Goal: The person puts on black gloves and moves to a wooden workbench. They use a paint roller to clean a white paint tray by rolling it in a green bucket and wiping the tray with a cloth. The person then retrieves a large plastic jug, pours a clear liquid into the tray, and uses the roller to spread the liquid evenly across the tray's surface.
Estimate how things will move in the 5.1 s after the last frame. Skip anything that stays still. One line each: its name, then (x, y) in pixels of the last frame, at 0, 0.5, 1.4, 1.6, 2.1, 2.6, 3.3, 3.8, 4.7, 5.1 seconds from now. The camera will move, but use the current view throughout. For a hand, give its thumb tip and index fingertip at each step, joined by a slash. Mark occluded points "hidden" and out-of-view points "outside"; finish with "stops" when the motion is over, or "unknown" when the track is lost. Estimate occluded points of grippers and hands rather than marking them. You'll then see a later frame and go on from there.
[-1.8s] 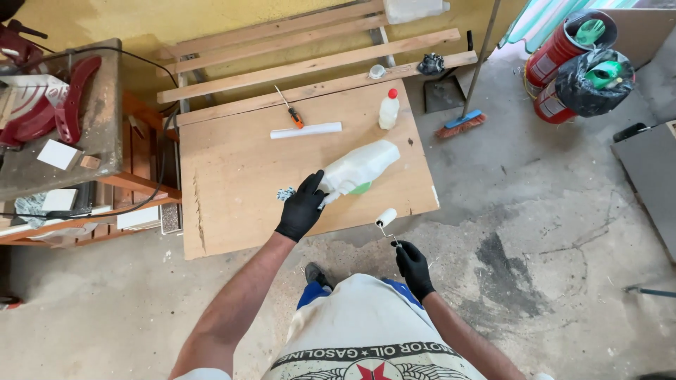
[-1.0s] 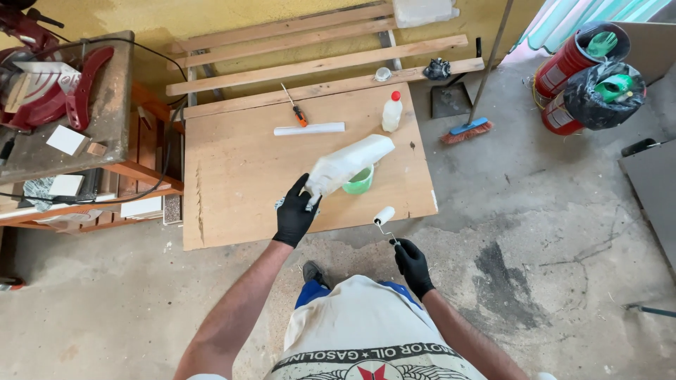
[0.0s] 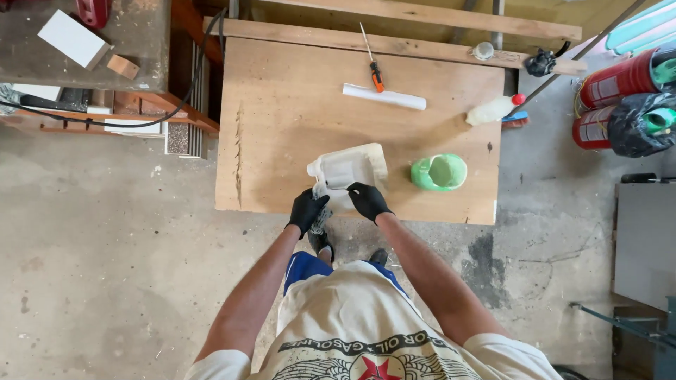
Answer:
small paint roller: (340, 186) (339, 193) (340, 184) (344, 175) (455, 186) (496, 189) (481, 190) stops
patterned cloth rag: (320, 218) (320, 212) (321, 210) (325, 210) (321, 206) (311, 220) (340, 240) (390, 222) (364, 195) (359, 181)
left hand: (332, 195)/(319, 191) (329, 189)/(315, 187) (335, 187)/(321, 182) (335, 186)/(321, 183) (332, 186)/(318, 188) (319, 197)/(300, 198) (345, 215)/(340, 215) (389, 206)/(375, 200) (334, 195)/(320, 195) (332, 179)/(324, 183)
right hand: (350, 192)/(348, 190) (352, 196)/(351, 196) (353, 192)/(352, 190) (355, 187)/(356, 181) (452, 202)/(454, 203) (493, 206)/(494, 203) (469, 194)/(470, 197) (431, 219)/(426, 209) (365, 188)/(362, 180) (346, 195)/(337, 189)

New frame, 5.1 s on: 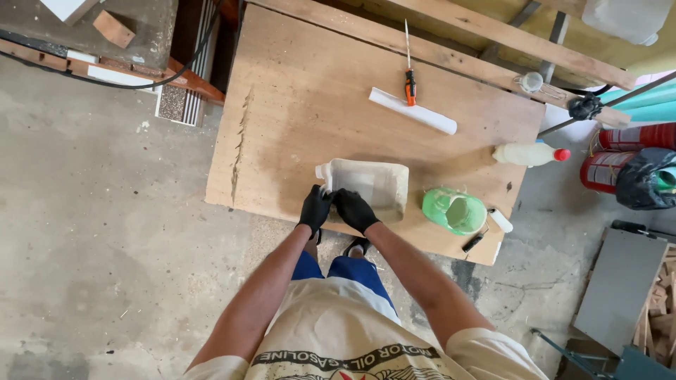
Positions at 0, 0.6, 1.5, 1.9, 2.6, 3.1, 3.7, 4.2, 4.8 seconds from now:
patterned cloth rag: (364, 200) (359, 175) hidden hidden hidden hidden hidden hidden hidden
right hand: (345, 204)/(337, 195) (345, 187)/(348, 177) (365, 193)/(371, 192) (337, 184)/(335, 175) (374, 203)/(377, 207) (355, 175)/(353, 172) (353, 184)/(349, 176) (377, 182)/(381, 180) (377, 174)/(379, 176)

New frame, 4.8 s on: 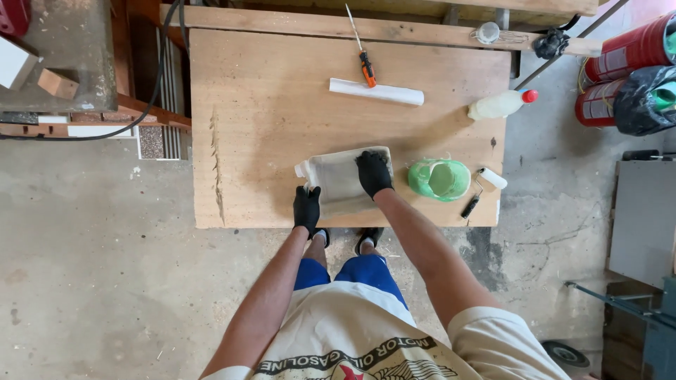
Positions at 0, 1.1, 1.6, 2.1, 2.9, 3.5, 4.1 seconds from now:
patterned cloth rag: hidden hidden (382, 220) (412, 242) (480, 148) hidden hidden
left hand: (319, 185)/(303, 186) (314, 183)/(304, 185) (327, 196)/(309, 183) (410, 238)/(408, 205) (458, 250)/(447, 238) (336, 376)/(336, 362) outside
right hand: (360, 164)/(363, 165) (332, 198)/(324, 193) (391, 227)/(394, 196) (417, 249)/(427, 226) (492, 148)/(489, 141) (468, 150)/(460, 146) outside

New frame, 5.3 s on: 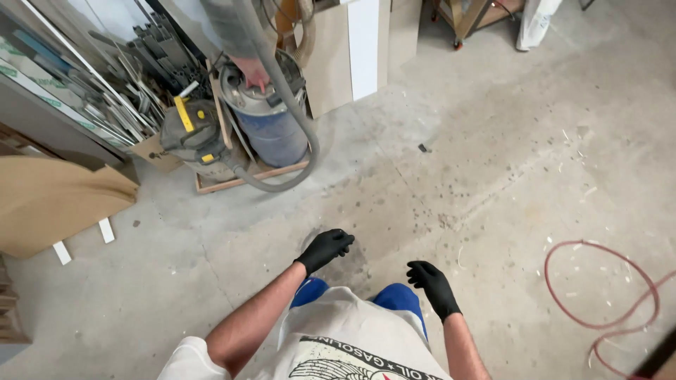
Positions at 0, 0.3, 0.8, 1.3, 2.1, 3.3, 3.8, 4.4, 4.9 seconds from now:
large plastic jug of bluish liquid: hidden hidden hidden (242, 70) (242, 70) (239, 64) (249, 4) outside (429, 15)
red jug cap: hidden hidden hidden (234, 54) (234, 54) (233, 62) (233, 5) outside (403, 7)
left hand: (354, 240)/(348, 248) (376, 132)/(373, 139) (372, 16)/(374, 35) outside (263, 36)/(263, 43) (242, 70)/(238, 75) outside/(244, 17) outside (422, 22)/(419, 22)
right hand: (414, 264)/(408, 265) (450, 158)/(445, 164) (410, 13)/(410, 23) outside outside outside outside outside (407, 13)/(389, 23)

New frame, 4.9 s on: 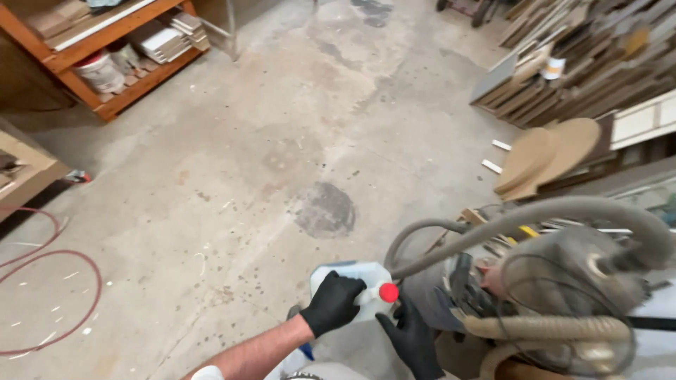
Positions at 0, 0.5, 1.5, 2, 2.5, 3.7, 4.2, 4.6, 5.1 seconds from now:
large plastic jug of bluish liquid: (352, 290) (301, 133) outside outside outside outside outside outside outside
red jug cap: (389, 292) (320, 117) outside outside outside hidden hidden hidden hidden
left hand: (356, 302)/(359, 299) (295, 140)/(303, 124) outside outside outside outside outside stops
right hand: (380, 315)/(394, 294) (312, 121)/(321, 115) outside outside outside outside outside outside outside

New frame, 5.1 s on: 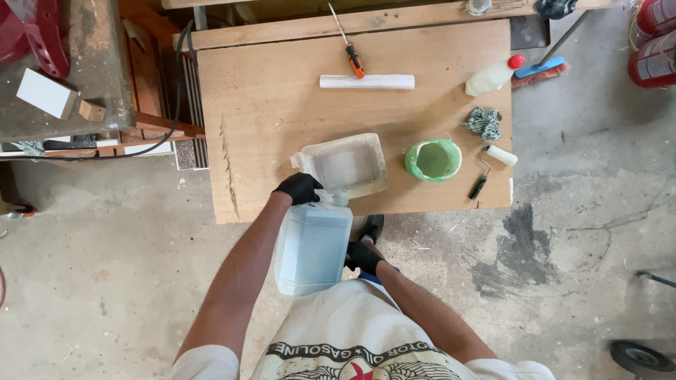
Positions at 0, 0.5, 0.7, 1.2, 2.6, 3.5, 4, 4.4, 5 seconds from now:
small paint roller: (489, 168) (489, 168) (489, 168) (489, 168) (491, 168) (417, 213) (356, 184) (349, 163) (349, 169)
large plastic jug of bluish liquid: (314, 245) (315, 242) (305, 241) (238, 202) (220, 178) stops
red jug cap: hidden hidden hidden (289, 179) (218, 165) stops
left hand: (320, 201)/(319, 188) (319, 202)/(319, 189) (304, 210)/(305, 196) (219, 208)/(215, 193) (286, 208)/(282, 208) (312, 175)/(299, 172) (312, 176)/(301, 173) stops
right hand: (338, 262)/(346, 265) (335, 248)/(347, 259) (341, 257)/(341, 259) (283, 190)/(279, 172) (461, 196)/(465, 197) (422, 227)/(423, 221) (353, 200)/(357, 185) (348, 176)/(350, 167) (345, 185)/(348, 173)

